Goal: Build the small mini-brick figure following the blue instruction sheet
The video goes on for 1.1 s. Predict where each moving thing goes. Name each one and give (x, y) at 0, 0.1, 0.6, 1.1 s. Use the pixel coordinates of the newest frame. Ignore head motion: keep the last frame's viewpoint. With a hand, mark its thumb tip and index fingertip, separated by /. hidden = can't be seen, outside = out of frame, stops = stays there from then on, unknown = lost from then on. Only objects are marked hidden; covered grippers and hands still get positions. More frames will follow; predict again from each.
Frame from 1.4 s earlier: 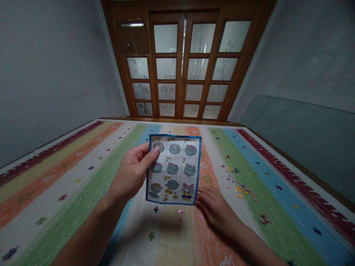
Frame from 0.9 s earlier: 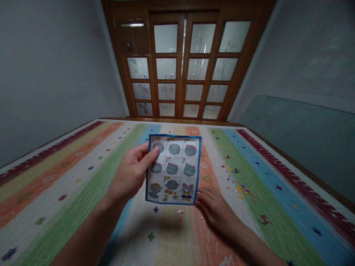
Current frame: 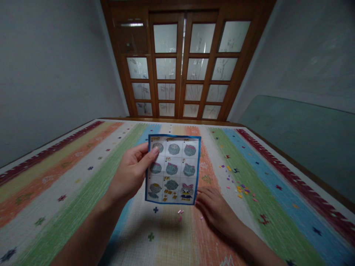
right hand: (198, 201)/(192, 201) (199, 201)/(192, 201) (199, 201)/(192, 200) (196, 185)/(194, 188)

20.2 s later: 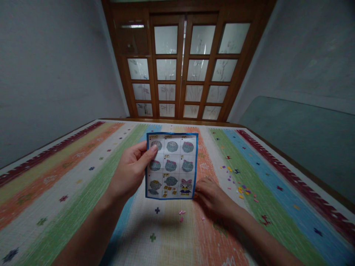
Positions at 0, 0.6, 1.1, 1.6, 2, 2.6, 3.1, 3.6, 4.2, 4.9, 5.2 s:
right hand: (194, 193)/(191, 196) (194, 193)/(190, 195) (195, 192)/(192, 194) (196, 209)/(196, 213) (199, 208)/(199, 213) (202, 215)/(202, 219) (195, 187)/(192, 189) (196, 187)/(192, 189) (191, 188)/(192, 193) (195, 190)/(190, 191) (193, 189)/(192, 192)

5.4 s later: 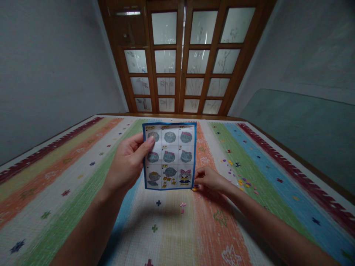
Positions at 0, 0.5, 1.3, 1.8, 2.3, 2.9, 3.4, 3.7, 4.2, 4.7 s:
right hand: (192, 183)/(193, 184) (191, 182)/(193, 181) (199, 196)/(197, 199) (200, 196)/(199, 200) (198, 179)/(198, 183) (196, 181)/(195, 184) (197, 181)/(195, 185) (197, 181)/(194, 185) (198, 181)/(194, 184) (199, 182)/(196, 187)

